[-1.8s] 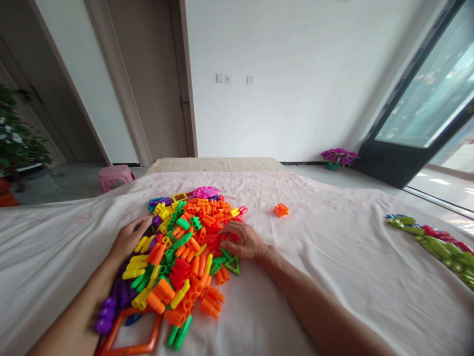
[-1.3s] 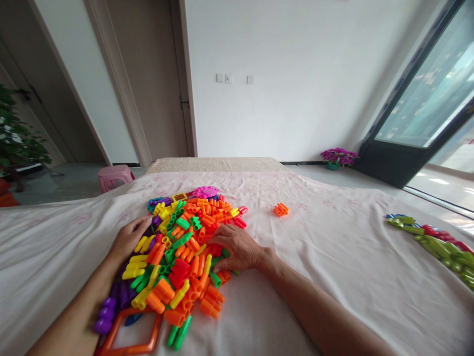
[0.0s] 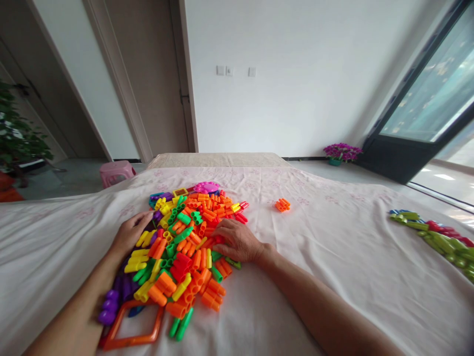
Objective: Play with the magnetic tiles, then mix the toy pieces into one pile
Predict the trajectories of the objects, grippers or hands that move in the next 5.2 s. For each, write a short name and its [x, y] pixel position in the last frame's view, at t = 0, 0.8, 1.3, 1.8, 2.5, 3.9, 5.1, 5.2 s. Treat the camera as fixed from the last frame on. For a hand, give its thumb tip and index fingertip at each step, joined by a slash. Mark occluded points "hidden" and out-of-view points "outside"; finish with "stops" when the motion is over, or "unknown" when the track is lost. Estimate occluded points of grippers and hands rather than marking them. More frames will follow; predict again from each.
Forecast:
right hand: [215, 250]/[210, 238] [230, 218]/[228, 212] [234, 223]/[228, 211] [233, 222]/[227, 217] [231, 225]/[224, 220] [234, 225]/[224, 224] [232, 228]/[223, 228] [231, 228]/[223, 229]

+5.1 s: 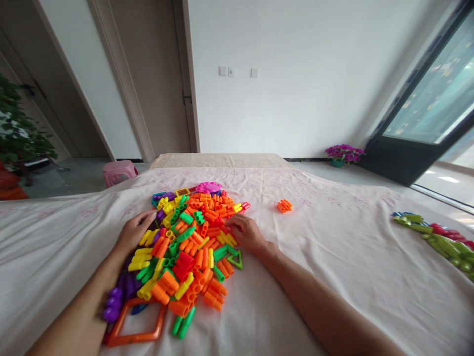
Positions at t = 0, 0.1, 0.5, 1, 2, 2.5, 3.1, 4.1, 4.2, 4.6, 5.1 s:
red plastic tube block: hidden hidden hidden hidden [253, 218] [269, 197] [283, 204] [317, 208] [318, 209] [326, 215] [326, 215]
red plastic tube block: hidden hidden hidden hidden hidden [243, 219] [243, 219] [243, 219] [243, 219] [241, 218] [303, 198]
right hand: [234, 228]/[225, 229] [233, 228]/[225, 229] [231, 228]/[224, 230] [231, 228]/[224, 230] [248, 206]/[243, 206] [266, 199]/[266, 190] [280, 204]/[280, 199] [316, 211]/[323, 200] [313, 204]/[317, 194] [242, 220]/[245, 217] [300, 196]/[297, 192]

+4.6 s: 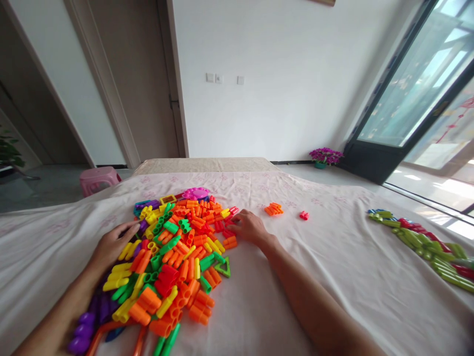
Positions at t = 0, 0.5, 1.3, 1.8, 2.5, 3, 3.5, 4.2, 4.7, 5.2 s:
red plastic tube block: [230, 222] [288, 200] [306, 213] stops
red plastic tube block: [228, 233] [228, 233] [228, 233] [249, 210] [277, 214] [299, 217] stops
red plastic tube block: [219, 225] [219, 225] [219, 225] [219, 225] [219, 225] [219, 225] [218, 227] [221, 225] [241, 206] [277, 203]
right hand: [230, 225]/[233, 222] [285, 198]/[282, 194] [237, 219]/[235, 218] [250, 207]/[250, 204] [291, 202]/[289, 200] [222, 234]/[217, 230] [226, 233]/[225, 231] [221, 236]/[221, 231] [240, 211]/[241, 205] [275, 204]/[277, 200]

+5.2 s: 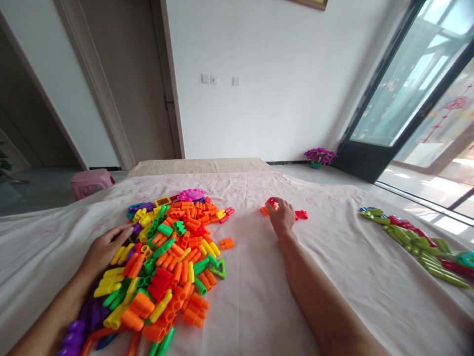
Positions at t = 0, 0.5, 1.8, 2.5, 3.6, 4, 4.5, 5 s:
red plastic tube block: [272, 203] [270, 205] [252, 202] stops
orange plastic tube block: [227, 243] [227, 243] [227, 239] [227, 238] [228, 235] [228, 234] stops
right hand: [270, 204]/[272, 200] [271, 203]/[268, 197] [224, 236]/[223, 239] [225, 233]/[224, 237] [227, 231]/[224, 234] [227, 231]/[224, 234] [227, 231]/[224, 233] [226, 235]/[223, 234]

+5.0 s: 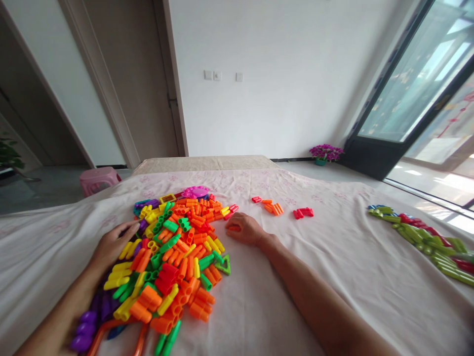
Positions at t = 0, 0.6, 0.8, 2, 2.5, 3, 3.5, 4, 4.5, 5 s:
orange plastic tube block: [233, 228] [237, 225] [236, 224] [272, 206] [269, 212] stops
right hand: [230, 232]/[227, 231] [237, 217]/[231, 215] [237, 221]/[233, 215] [273, 206]/[270, 197] [233, 224]/[228, 208] [234, 218]/[231, 207] [235, 218]/[231, 210] [233, 218]/[230, 209] [234, 220]/[228, 210] [237, 220]/[228, 210]

